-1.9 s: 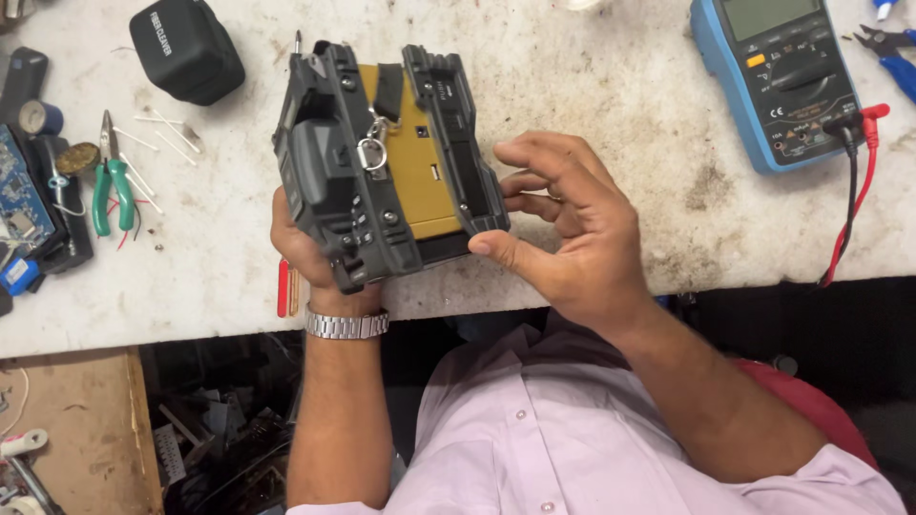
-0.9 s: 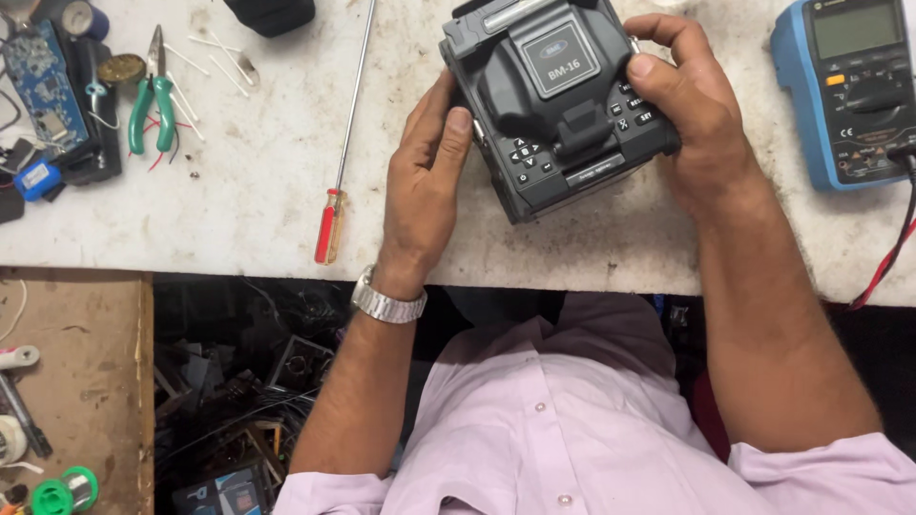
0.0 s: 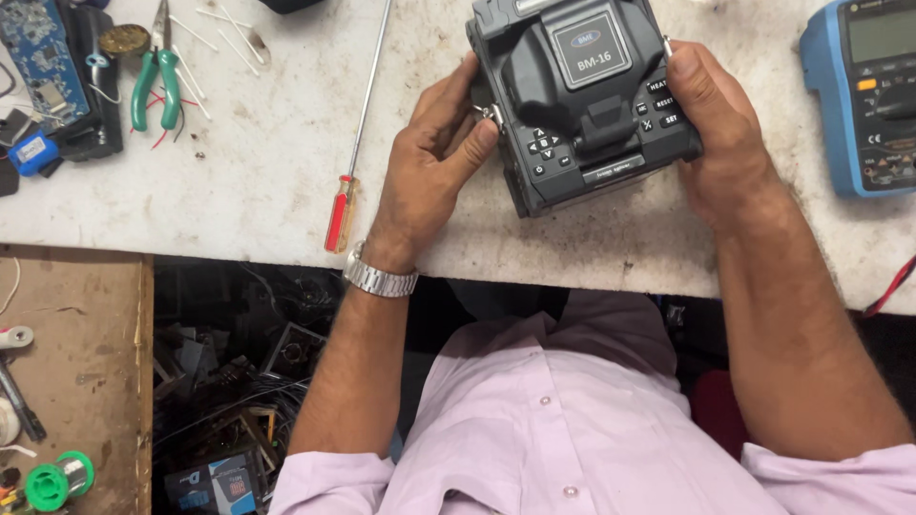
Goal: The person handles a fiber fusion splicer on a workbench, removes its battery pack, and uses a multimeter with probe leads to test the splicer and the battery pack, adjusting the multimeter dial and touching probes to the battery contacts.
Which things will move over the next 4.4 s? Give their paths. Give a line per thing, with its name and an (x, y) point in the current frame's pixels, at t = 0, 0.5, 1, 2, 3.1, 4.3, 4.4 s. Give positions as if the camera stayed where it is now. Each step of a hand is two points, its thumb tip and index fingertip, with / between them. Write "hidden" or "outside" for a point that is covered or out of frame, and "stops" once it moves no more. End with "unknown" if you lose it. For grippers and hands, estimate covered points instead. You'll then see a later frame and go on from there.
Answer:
black and gold fiber fusion splicer: (584, 89) (585, 85) (591, 87) (582, 90) (527, 100) (508, 103) (514, 104)
left hand: (495, 132)/(475, 59) (516, 188)/(501, 145) (527, 221)/(499, 158) (545, 242)/(469, 41) (459, 128)/(419, 30) (388, 94)/(449, 84) (390, 92)/(445, 89)
right hand: (686, 58)/(627, 72) (684, 58)/(665, 44) (690, 55)/(652, 56) (686, 60)/(638, 73) (707, 72)/(586, 60) (611, 81)/outside (610, 103)/outside

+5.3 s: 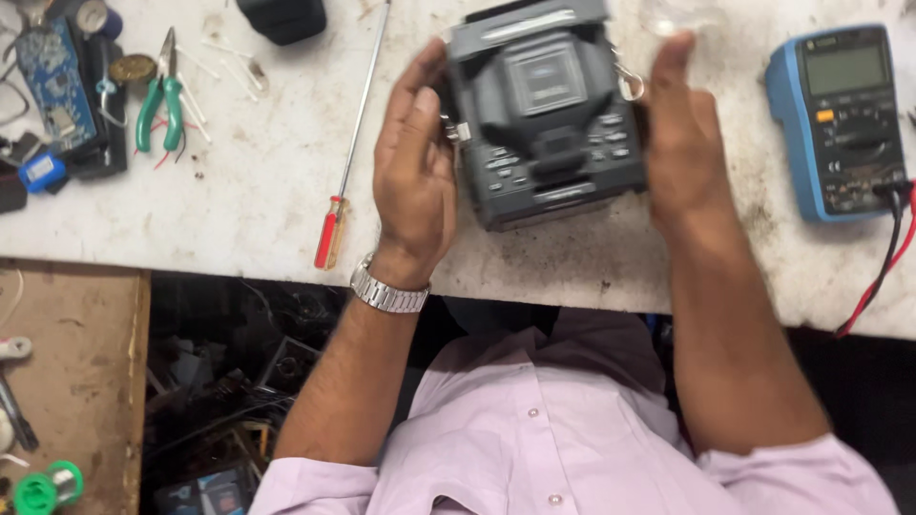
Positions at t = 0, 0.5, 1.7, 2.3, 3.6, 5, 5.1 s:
black and gold fiber fusion splicer: (547, 112) (540, 112) (545, 110) (532, 110) (601, 128) (571, 151) (572, 153)
black L-shaped battery pack: hidden (454, 159) (403, 164) (283, 135) (286, 148) stops
left hand: (429, 105)/(434, 42) (475, 214)/(412, 76) (382, 220)/(320, 124) (304, 181)/(205, 137) (366, 215)/(340, 202) (430, 226)/(389, 184) (471, 246)/(419, 171)
right hand: (673, 48)/(599, 123) (653, 105)/(583, 102) (639, 117)/(621, 105) (516, 234)/(692, 126) (665, 170)/(686, 58) (647, 193)/(656, 85) (629, 231)/(661, 91)

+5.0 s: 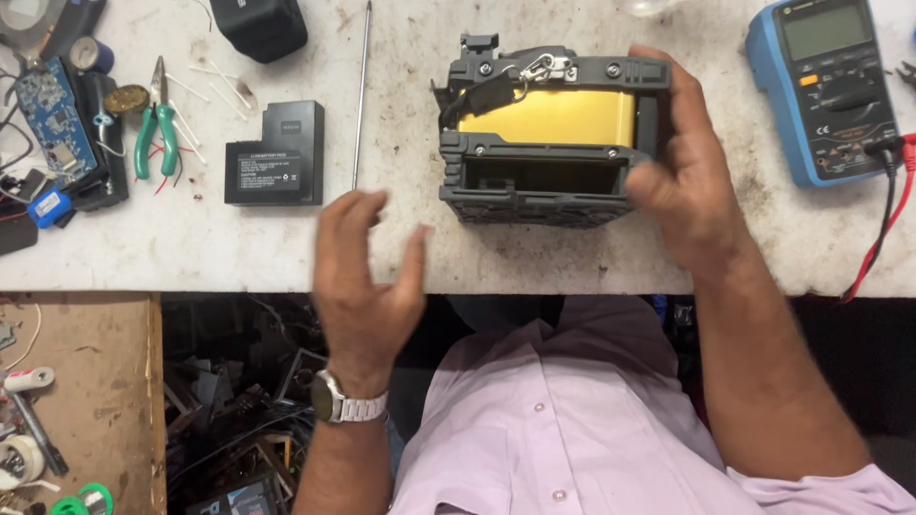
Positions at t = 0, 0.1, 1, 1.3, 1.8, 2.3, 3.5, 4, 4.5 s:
black and gold fiber fusion splicer: (551, 136) (551, 138) (551, 194) (571, 187) (575, 177) (577, 162) (576, 171) stops
red multimeter probe lead: hidden hidden hidden hidden hidden hidden (817, 455) (449, 497) outside
black multimeter probe lead: hidden hidden hidden hidden hidden hidden (827, 451) (419, 437) (112, 427)
left hand: (421, 224)/(377, 186) (461, 240)/(403, 170) (474, 266)/(429, 205) (503, 285)/(447, 213) (487, 270)/(449, 199) (503, 251)/(460, 180) (831, 500)/(820, 476) outside/(496, 484) (119, 378)/(88, 369)
right hand: (628, 170)/(630, 62) (613, 210)/(636, 67) (571, 304)/(651, 117) (601, 313)/(667, 98) (595, 291)/(685, 97) (608, 276)/(656, 87) outside unknown

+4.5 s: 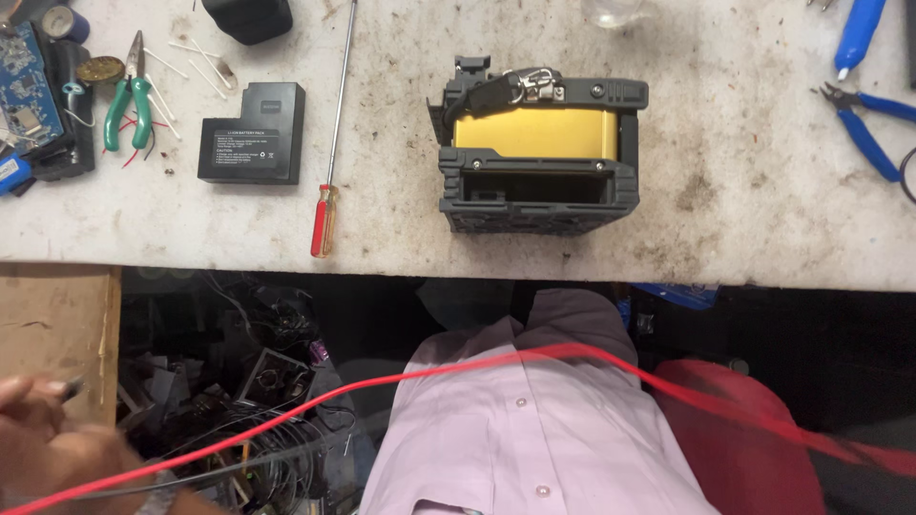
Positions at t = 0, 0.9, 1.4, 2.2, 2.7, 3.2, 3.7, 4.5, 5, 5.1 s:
black and gold fiber fusion splicer: (541, 147) (542, 147) (553, 143) (528, 80) (491, 81) (494, 73) (518, 63) (534, 70) stops
blue digital multimeter: (732, 104) (732, 104) (732, 104) (732, 104) (732, 104) (732, 104) (763, 68) (753, 74) (693, 85) (648, 91)
red multimeter probe lead: (29, 494) (420, 240) (443, 73) (410, 133) (360, 160) (365, 39) outside outside stops
black multimeter probe lead: (64, 392) (429, 261) (451, 87) (431, 146) (371, 168) (402, 52) outside outside outside outside
left hand: (76, 342)/(42, 331) (464, 199)/(438, 155) (493, 56)/(511, 43) (457, 111)/(421, 11) (319, 144)/(358, 88) (415, 105)/(409, 60) (460, 61)/(445, 12) (463, 60)/(452, 18) stops
right hand: (832, 126)/outside (665, 153)/(671, 65) (532, 384)/(551, 267) (582, 154)/(609, 96) (551, 149)/(581, 84) (553, 137)/(588, 54) (733, 111)/(774, 109) (733, 95)/(755, 128) (718, 61)/(689, 57) (680, 66)/(660, 52)

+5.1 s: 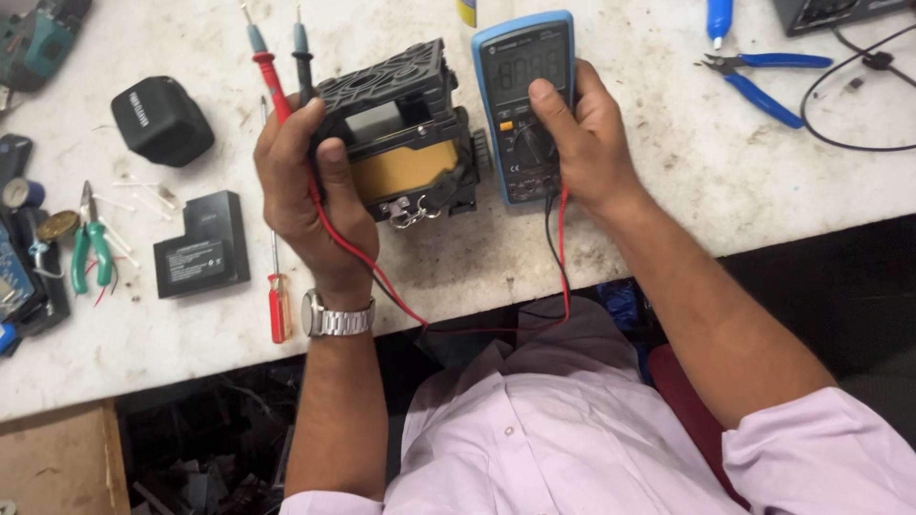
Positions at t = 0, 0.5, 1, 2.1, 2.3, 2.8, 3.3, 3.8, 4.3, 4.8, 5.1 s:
black and gold fiber fusion splicer: (398, 136) (393, 138) (392, 132) (398, 145) (398, 144) (396, 149) (396, 146) (386, 144) (360, 133) (352, 143) (349, 138)
blue digital multimeter: (530, 112) (531, 101) (562, 85) (562, 92) (562, 93) (562, 95) (559, 94) (555, 85) (556, 69) stops
red multimeter probe lead: (275, 89) (280, 98) (279, 102) (283, 114) (282, 114) (285, 118) (286, 117) (285, 121) (343, 129) (292, 151) (323, 160)
black multimeter probe lead: (306, 83) (309, 91) (309, 93) (311, 105) (311, 105) (312, 109) (313, 106) (313, 112) (372, 123) (498, 116) (512, 160)
left hand: (334, 141)/(315, 106) (338, 143)/(320, 111) (341, 154)/(324, 120) (343, 163)/(324, 128) (345, 163)/(325, 129) (348, 162)/(327, 131) (349, 162)/(328, 130) (349, 167)/(327, 133) (405, 178)/(354, 127) (306, 186)/(294, 132) (323, 169)/(322, 151)
right hand: (545, 84)/(532, 73) (529, 142)/(567, 115) (542, 126)/(582, 97) (560, 127)/(577, 120) (559, 127)/(576, 120) (560, 117)/(578, 119) (547, 113)/(577, 130) (538, 92)/(603, 42) (373, 156)/(334, 123) (480, 135)/(477, 82) (468, 161)/(467, 131)

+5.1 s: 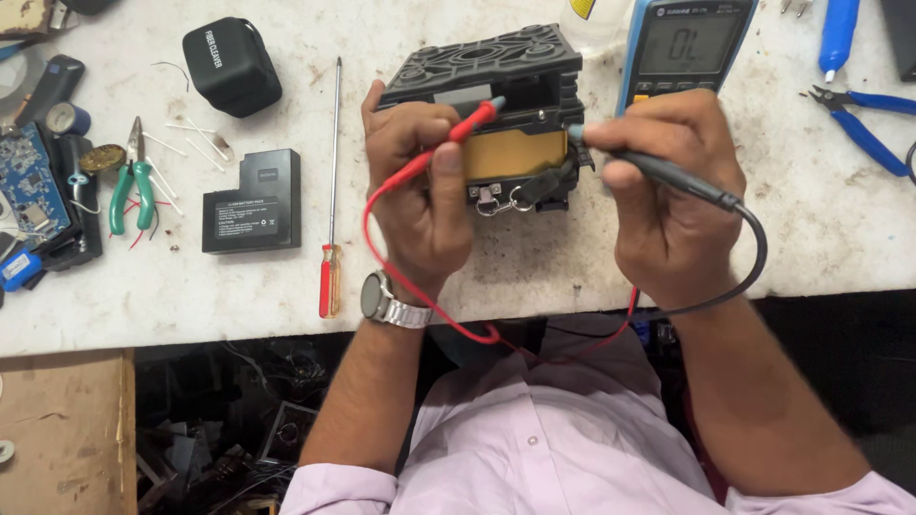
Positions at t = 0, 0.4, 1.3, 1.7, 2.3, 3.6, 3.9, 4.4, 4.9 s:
red multimeter probe lead: (451, 137) (462, 131) (459, 141) (459, 142) (466, 138) (463, 124) (455, 92) (457, 106) (461, 110)
black multimeter probe lead: (658, 169) (577, 149) (562, 155) (568, 139) (560, 136) (565, 122) (573, 89) (567, 105) (567, 109)
left hand: (451, 147)/(449, 128) (473, 133)/(470, 115) (476, 132)/(465, 123) (480, 130)/(466, 117) (479, 132)/(471, 116) (474, 116)/(469, 102) (472, 86)/(465, 73) (473, 98)/(465, 83) (479, 100)/(470, 83)
right hand: (612, 163)/(608, 131) (539, 128)/(556, 110) (531, 148)/(544, 119) (542, 132)/(551, 108) (539, 133)/(547, 107) (539, 115)/(550, 94) (544, 84)/(549, 52) (544, 101)/(549, 67) (542, 104)/(546, 72)

